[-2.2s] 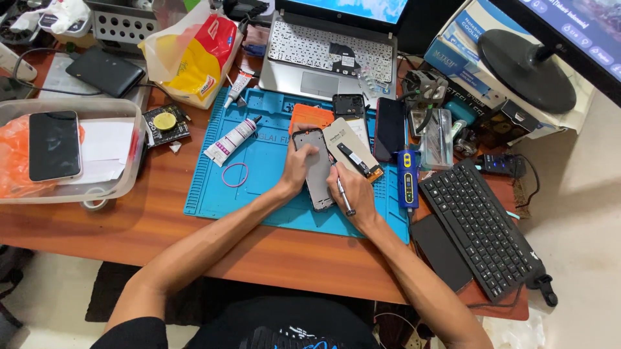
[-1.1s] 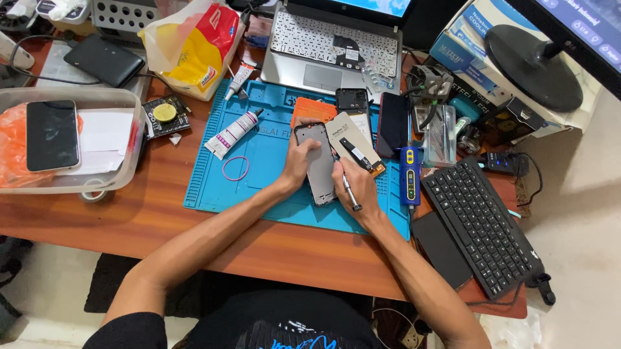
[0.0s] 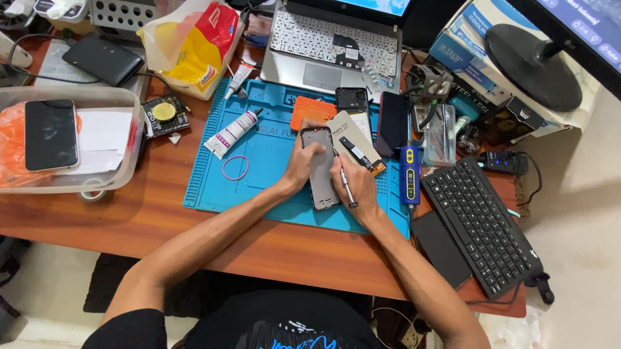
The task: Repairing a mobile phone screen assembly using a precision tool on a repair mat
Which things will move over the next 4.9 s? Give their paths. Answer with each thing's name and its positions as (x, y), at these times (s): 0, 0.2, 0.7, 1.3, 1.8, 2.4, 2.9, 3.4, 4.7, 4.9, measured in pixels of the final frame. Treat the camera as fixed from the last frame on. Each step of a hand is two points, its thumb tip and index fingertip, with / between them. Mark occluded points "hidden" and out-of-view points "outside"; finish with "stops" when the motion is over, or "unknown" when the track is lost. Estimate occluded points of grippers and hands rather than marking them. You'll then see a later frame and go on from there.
grey phone frame with black rim: (320, 168) (318, 165) (317, 162) (320, 164) (326, 169) (332, 173) (331, 174) (324, 171) stops
silver precision tool: (345, 183) (346, 185) (360, 186) (359, 181) (357, 180) (354, 181) (354, 182) (354, 180) (351, 184) (350, 186)
left hand: (321, 145)/(324, 123) (319, 141)/(321, 121) (327, 141)/(324, 127) (330, 140)/(329, 121) (327, 155)/(334, 126) (342, 158)/(342, 117) (339, 161)/(343, 118) (325, 160)/(338, 121) (325, 148)/(323, 109) (327, 154)/(337, 110)
right hand: (334, 161)/(340, 176) (337, 161)/(340, 178) (354, 161)/(356, 161) (340, 160)/(342, 156) (342, 159)/(344, 162) (342, 162)/(345, 165) (344, 164)/(345, 166) (345, 162)/(346, 164) (338, 166)/(337, 167) (338, 167)/(339, 169)

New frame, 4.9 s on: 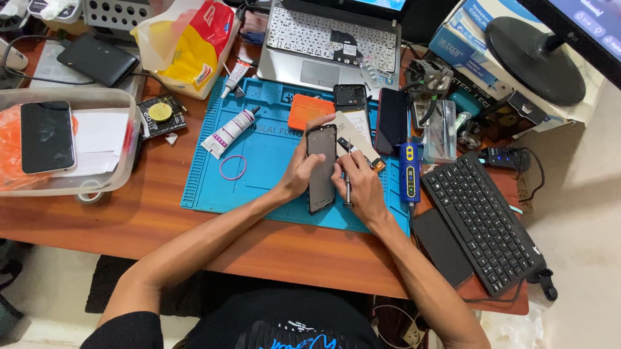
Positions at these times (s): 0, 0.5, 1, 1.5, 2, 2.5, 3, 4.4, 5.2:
grey phone frame with black rim: (321, 169) (322, 170) (303, 150) stops
silver precision tool: (348, 184) (351, 184) (339, 134) (319, 89) (321, 89) (320, 88) (318, 89) (316, 90) (335, 100)
left hand: (323, 153)/(332, 108) (325, 154)/(335, 114) (296, 129)/(295, 104) (293, 127)/(292, 103) (298, 126)/(293, 111) (294, 128)/(293, 105) (294, 129)/(294, 106) (295, 127)/(293, 105) (308, 126)/(296, 105)
right hand: (336, 165)/(337, 167) (337, 167)/(339, 169) (315, 120)/(332, 125) (307, 89)/(319, 83) (313, 92)/(319, 84) (312, 91)/(318, 82) (312, 92)/(315, 87) (315, 89)/(312, 87) (317, 84)/(323, 92)

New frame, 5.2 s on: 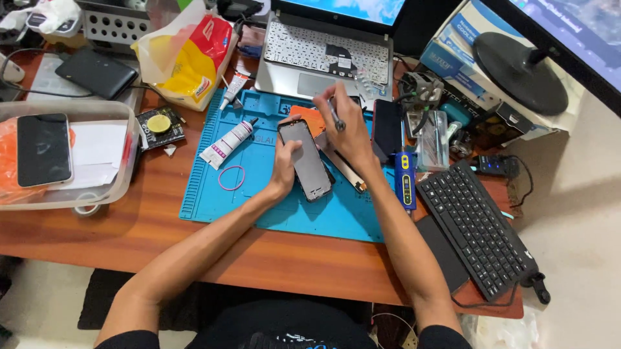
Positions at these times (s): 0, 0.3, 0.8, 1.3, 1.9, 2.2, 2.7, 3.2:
silver precision tool: (334, 111) (341, 168) (339, 185) (335, 187) (336, 186) (337, 187) (332, 183) (337, 187)
left hand: (308, 136)/(295, 116) (303, 134)/(293, 113) (303, 143)/(305, 119) (303, 142)/(298, 121) (299, 148)/(299, 123) (300, 149)/(302, 124) (306, 151)/(308, 125) (305, 151)/(306, 125)
right hand: (316, 97)/(322, 104) (319, 150)/(321, 156) (331, 173)/(330, 167) (326, 172)/(328, 181) (328, 172)/(328, 183) (328, 174)/(330, 184) (323, 169)/(327, 179) (328, 169)/(331, 184)

